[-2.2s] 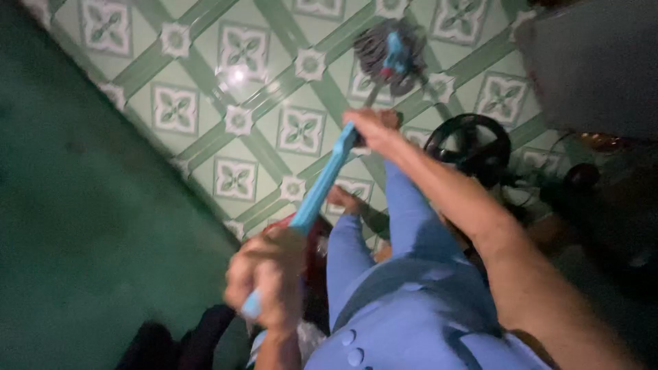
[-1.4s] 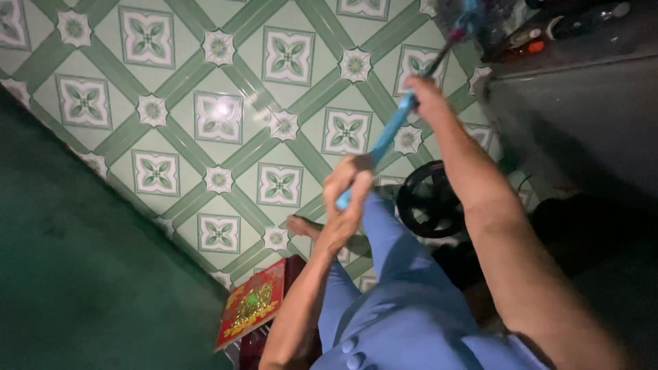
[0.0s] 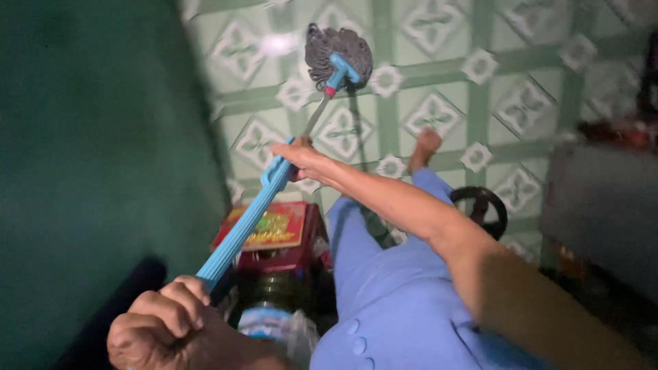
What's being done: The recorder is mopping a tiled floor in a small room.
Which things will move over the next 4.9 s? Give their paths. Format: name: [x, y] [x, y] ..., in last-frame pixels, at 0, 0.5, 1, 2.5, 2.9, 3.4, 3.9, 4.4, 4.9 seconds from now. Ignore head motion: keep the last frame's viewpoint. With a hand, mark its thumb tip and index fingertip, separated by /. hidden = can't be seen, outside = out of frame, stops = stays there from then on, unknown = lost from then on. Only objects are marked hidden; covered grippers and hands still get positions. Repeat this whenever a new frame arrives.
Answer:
blue-handled mop with gray string head: [279, 171] [581, 86] outside outside outside outside outside [380, 101] [274, 136]
left hand: [122, 340]/[163, 335] [575, 120]/[565, 131] outside outside outside outside outside [253, 224]/[275, 234] [217, 349]/[240, 338]
right hand: [275, 148]/[284, 158] [543, 73]/[540, 83] [623, 69]/[618, 62] outside outside outside [649, 16]/[651, 16] [359, 96]/[365, 102] [253, 130]/[262, 130]

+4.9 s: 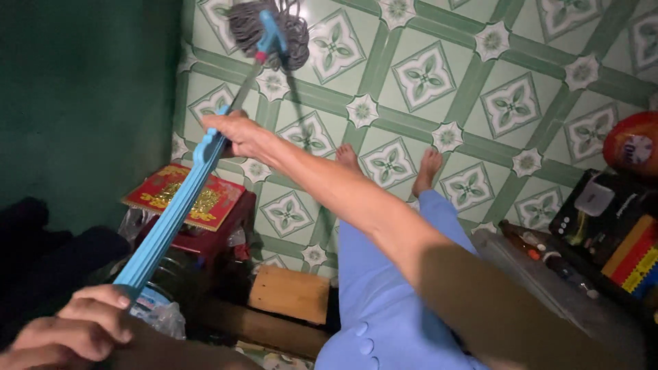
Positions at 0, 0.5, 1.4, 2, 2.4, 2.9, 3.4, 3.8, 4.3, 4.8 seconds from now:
blue-handled mop with gray string head: [211, 147] [523, 118] [311, 140] [189, 216] [415, 187] [522, 236] [260, 237] [134, 278] [100, 250] outside
left hand: [36, 354]/[72, 345] [503, 144]/[479, 171] [203, 268]/[212, 280] outside [342, 267]/[344, 245] [523, 261]/[511, 268] outside outside outside outside
right hand: [201, 123]/[211, 126] [491, 99]/[490, 108] [312, 111]/[316, 114] [198, 178]/[204, 189] [399, 146]/[403, 151] [514, 202]/[513, 207] [273, 188]/[276, 191] [147, 238]/[161, 248] [110, 221]/[122, 228] outside

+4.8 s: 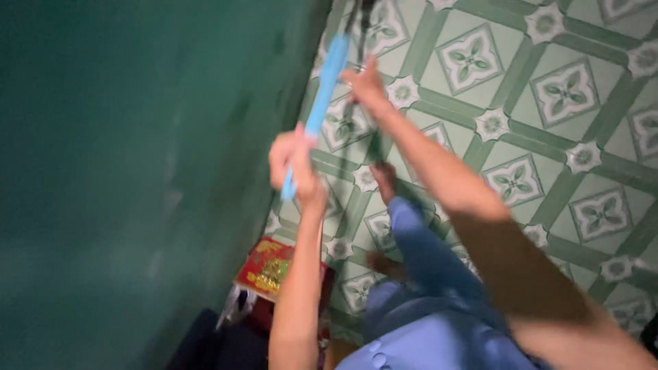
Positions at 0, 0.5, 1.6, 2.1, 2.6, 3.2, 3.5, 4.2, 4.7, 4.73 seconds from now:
blue-handled mop with gray string head: [335, 57] outside outside [490, 362] outside [369, 323] [358, 294] [627, 369] [649, 363] [645, 360]
left hand: [301, 144]/[304, 143] outside outside outside outside outside outside outside outside outside
right hand: [345, 73]/[368, 55] [519, 226]/[516, 230] [262, 316]/[268, 321] [463, 291]/[465, 296] [564, 341]/[561, 342] [340, 256]/[343, 262] [325, 225]/[331, 231] [599, 315]/[591, 316] [595, 300]/[589, 302] [587, 293]/[582, 297]

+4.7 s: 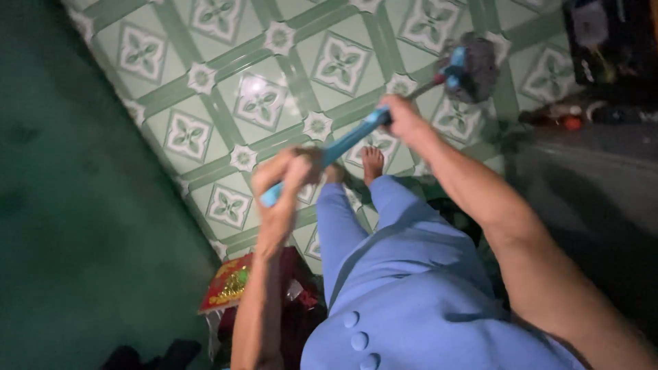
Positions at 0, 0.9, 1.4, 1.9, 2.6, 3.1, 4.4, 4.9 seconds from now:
blue-handled mop with gray string head: [377, 118] [190, 116] [466, 23] outside outside outside [222, 324] [152, 218]
left hand: [305, 167]/[312, 174] [56, 220]/[70, 235] [431, 19]/[415, 33] outside outside outside outside [117, 334]/[135, 323]
right hand: [384, 100]/[386, 107] [218, 117]/[224, 120] [459, 48]/[459, 49] outside outside outside [241, 317]/[247, 309] [180, 202]/[188, 200]

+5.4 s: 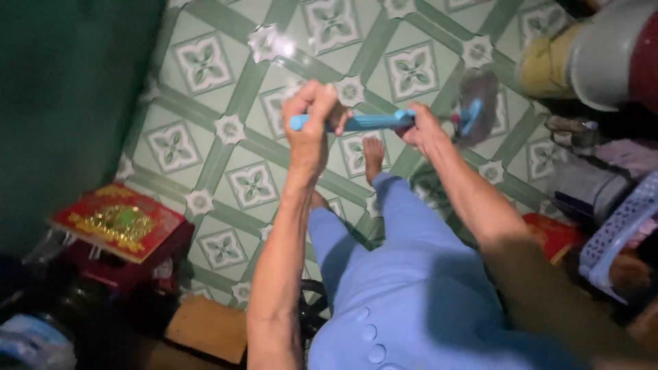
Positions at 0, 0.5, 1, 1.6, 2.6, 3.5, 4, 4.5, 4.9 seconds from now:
blue-handled mop with gray string head: [401, 119] [331, 114] [307, 163] [304, 302] [405, 216] [376, 260] [568, 57] [429, 165] [333, 237]
left hand: [327, 91]/[328, 115] [335, 238]/[302, 245] [379, 270]/[374, 285] outside [447, 362]/[429, 363] outside [622, 99]/[603, 115] [444, 294]/[435, 292] outside
right hand: [407, 105]/[408, 110] [305, 101]/[310, 107] [284, 137]/[289, 142] [284, 240]/[289, 241] [386, 155]/[389, 155] [352, 233]/[359, 240] [517, 50]/[519, 57] [391, 141]/[392, 151] [309, 210]/[316, 213]

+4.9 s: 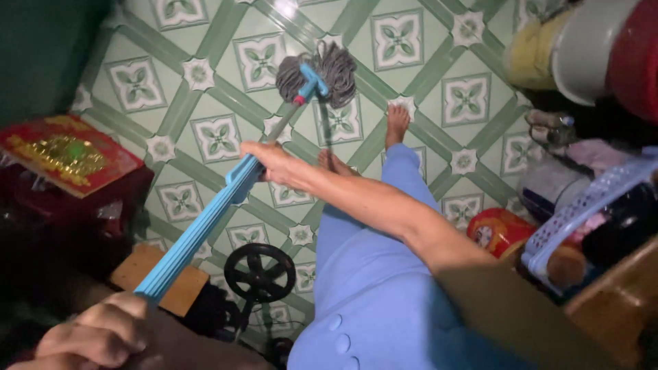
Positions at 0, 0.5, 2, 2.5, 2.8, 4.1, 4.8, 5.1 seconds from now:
blue-handled mop with gray string head: [245, 173] [428, 127] [325, 195] [442, 209] [355, 230] [224, 260] [441, 12] [340, 99]
left hand: [57, 356]/[90, 352] [390, 183]/[383, 194] [216, 345]/[221, 341] [420, 233]/[414, 245] outside unknown
right hand: [240, 151]/[247, 156] [424, 103]/[423, 108] [321, 157]/[325, 165] [435, 180]/[436, 183] [343, 186]/[349, 190] [206, 249]/[213, 248] [434, 8]/[441, 12] [329, 93]/[336, 95]

